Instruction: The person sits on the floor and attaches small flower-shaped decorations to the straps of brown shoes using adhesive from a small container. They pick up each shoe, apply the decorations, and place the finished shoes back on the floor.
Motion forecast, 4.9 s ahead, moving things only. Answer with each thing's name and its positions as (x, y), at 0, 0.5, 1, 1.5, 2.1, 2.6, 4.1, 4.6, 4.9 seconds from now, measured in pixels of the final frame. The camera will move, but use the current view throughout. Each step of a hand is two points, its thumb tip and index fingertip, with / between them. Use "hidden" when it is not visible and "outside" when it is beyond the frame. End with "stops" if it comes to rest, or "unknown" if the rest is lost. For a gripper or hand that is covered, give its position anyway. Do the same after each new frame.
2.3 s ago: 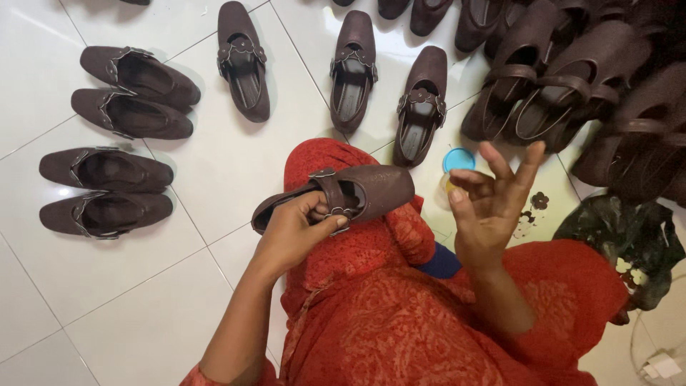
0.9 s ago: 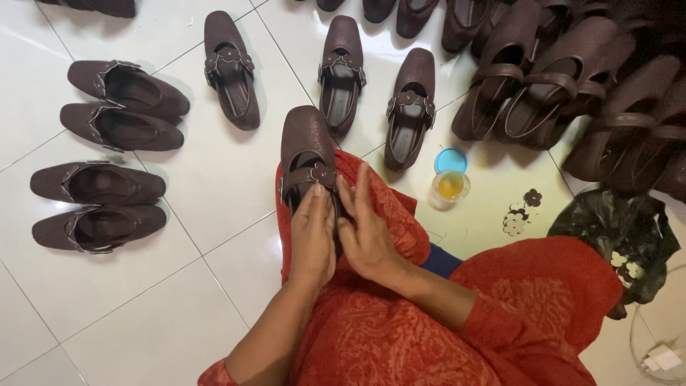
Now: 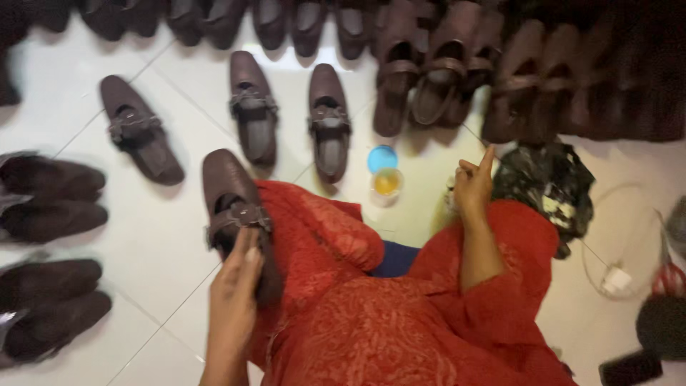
small flower decoration: hidden hidden (422, 215) (370, 205) (362, 195) (366, 193) (401, 225) (399, 223) (392, 223)
left hand: (251, 251)/(244, 230) (381, 285)/(382, 258) (410, 215)/(409, 207) (364, 190)/(373, 191) (361, 197)/(356, 179) (363, 191)/(360, 176) (391, 225)/(373, 188) (386, 225)/(369, 191) (377, 223)/(361, 189)
right hand: (459, 169)/(498, 140) (470, 170)/(514, 138) (430, 221)/(451, 179) (385, 200)/(396, 175) (385, 201)/(396, 186) (390, 206)/(400, 202) (424, 235)/(415, 219) (421, 242)/(406, 223) (460, 251)/(458, 230)

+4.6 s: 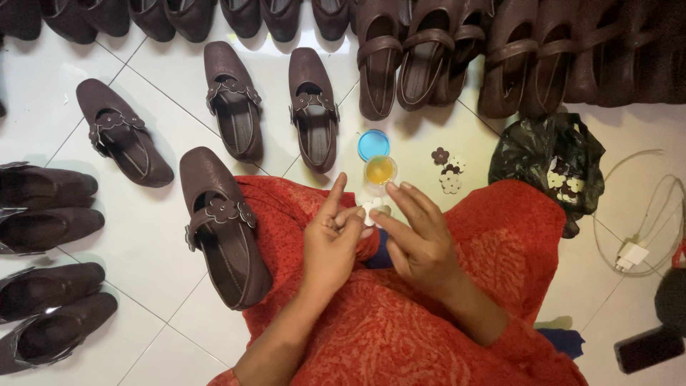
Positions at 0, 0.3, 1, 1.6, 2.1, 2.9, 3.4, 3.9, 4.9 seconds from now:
brown shoe with flower strap: (224, 227) (224, 227) (224, 227) (224, 227) (214, 210) (257, 244) (266, 260) stops
small flower decoration: (374, 211) (367, 211) (354, 218) (349, 245) (312, 209) (280, 284) (270, 276) (276, 276) (263, 281)
left hand: (359, 214)/(342, 179) (349, 213)/(332, 178) (337, 220)/(320, 184) (328, 250)/(335, 214) (182, 250)/(213, 236) (239, 264)/(259, 265) (247, 262)/(275, 266) (249, 261)/(278, 265) (255, 258)/(279, 271)
right hand: (394, 230)/(374, 212) (434, 239)/(426, 218) (411, 206)/(412, 179) (364, 240)/(377, 175) (330, 205)/(331, 156) (300, 271)/(276, 219) (277, 264)/(263, 220) (286, 265)/(267, 224) (272, 267)/(237, 219)

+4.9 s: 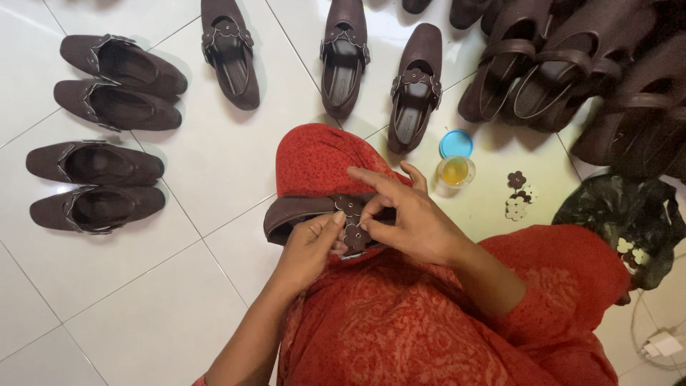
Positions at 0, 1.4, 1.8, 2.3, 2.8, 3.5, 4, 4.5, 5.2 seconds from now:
brown shoe with flower strap: (337, 222) (339, 219) (339, 219) (341, 219) (338, 221) (335, 213) (315, 169) (310, 179) (308, 175)
small flower decoration: (356, 237) (356, 235) (355, 235) (360, 233) (357, 234) (353, 213) (330, 172) (320, 171) (317, 166)
left hand: (342, 212)/(354, 234) (352, 234)/(354, 236) (351, 234)/(352, 235) (359, 236)/(355, 242) (356, 240)/(352, 243) (338, 212)/(348, 211) (294, 205)/(308, 180) (299, 195)/(276, 169) (300, 173)/(295, 158)
right hand: (369, 227)/(351, 169) (382, 225)/(378, 173) (376, 239)/(374, 188) (378, 239)/(377, 189) (373, 230)/(370, 191) (380, 203)/(377, 170) (349, 210)/(380, 151) (320, 186)/(331, 148) (319, 173)/(290, 144)

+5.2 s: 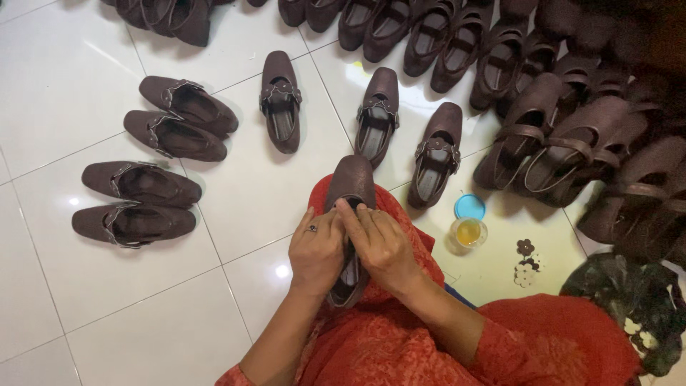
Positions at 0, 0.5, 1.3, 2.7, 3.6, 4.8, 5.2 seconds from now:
brown shoe with flower strap: (349, 225) (347, 223) (348, 225) (330, 84) (332, 96) (52, 341) (102, 318)
brown shoe with flower strap: (376, 116) (376, 116) (376, 116) (376, 116) (376, 111) (64, 295) (112, 278)
small flower decoration: (363, 219) (361, 216) (361, 220) (343, 75) (343, 88) hidden hidden
left hand: (342, 222)/(340, 208) (340, 238)/(302, 198) (325, 234)/(319, 213) (314, 106)/(309, 88) (373, 124)/(353, 117) (64, 310)/(62, 333) (122, 281)/(119, 308)
right hand: (361, 225)/(344, 198) (372, 243)/(430, 192) (365, 245)/(408, 199) (418, 265)/(442, 234) (451, 245)/(505, 212) (428, 257)/(468, 218) (427, 253)/(463, 215)

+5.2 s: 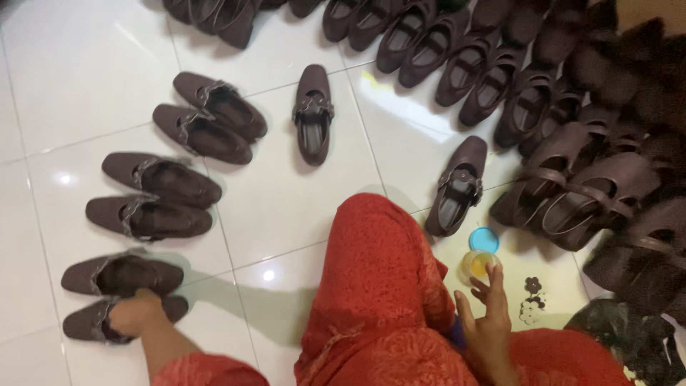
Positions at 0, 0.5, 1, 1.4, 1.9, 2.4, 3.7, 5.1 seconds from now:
brown shoe with flower strap: (116, 320) (166, 295) (166, 295) (166, 295) (166, 295) hidden hidden hidden
brown shoe with flower strap: (122, 276) (137, 270) (137, 270) (137, 270) (137, 270) (137, 270) hidden hidden
brown shoe with flower strap: (313, 115) (313, 115) (316, 106) (367, 143) (396, 152) (408, 153) (397, 160) (392, 151)
left hand: (139, 283)/(133, 310) (203, 236)/(166, 241) (347, 132)/(332, 121) (340, 148)/(355, 150) (359, 162)/(392, 166) (416, 176)/(411, 181) (456, 170)/(423, 169) (437, 166)/(430, 161)
right hand: (458, 294)/(501, 262) (452, 271)/(491, 239) (445, 233)/(457, 199) (448, 226)/(457, 190) (448, 230)/(458, 193) (447, 226)/(462, 189) (608, 223)/(678, 227) outside

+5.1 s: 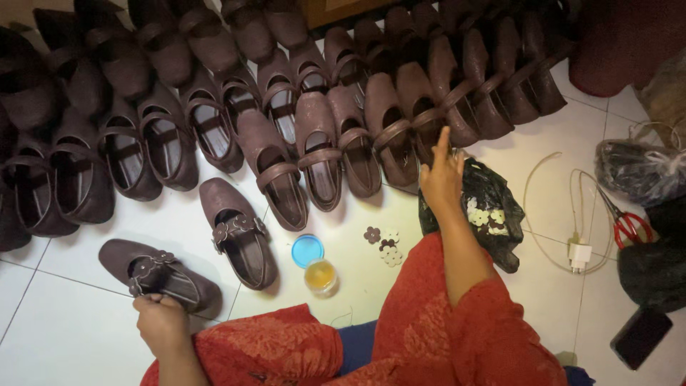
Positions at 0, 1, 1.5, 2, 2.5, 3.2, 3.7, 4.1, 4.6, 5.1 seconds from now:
brown shoe with flower strap: (159, 276) (144, 291) (139, 290) (139, 292) (107, 298) (148, 279) (166, 269) (172, 264) (174, 263) (139, 322)
brown shoe with plain strap: (424, 118) (360, 158) (356, 159) (343, 185) (251, 237) (456, 135) (445, 110) (422, 107) stops
brown shoe with plain strap: (453, 91) (453, 91) (453, 91) (453, 91) (453, 91) (453, 91) (453, 91) (453, 91) (472, 101) (326, 253)
left hand: (160, 292)/(152, 293) (156, 299)/(143, 302) (152, 299)/(140, 301) (134, 309)/(132, 300) (112, 320)/(112, 307) (139, 297)/(141, 284) (168, 287)/(161, 280) (173, 280)/(164, 273) (169, 278)/(164, 273) (190, 296)/(180, 265)
right hand: (422, 161)/(450, 117) (403, 188)/(410, 152) (394, 185)/(401, 148) (381, 215)/(405, 152) (261, 265)/(277, 202) (427, 189)/(452, 147) (436, 161)/(440, 152) (459, 123)/(501, 81) (489, 115)/(534, 65) (371, 268)/(356, 224)

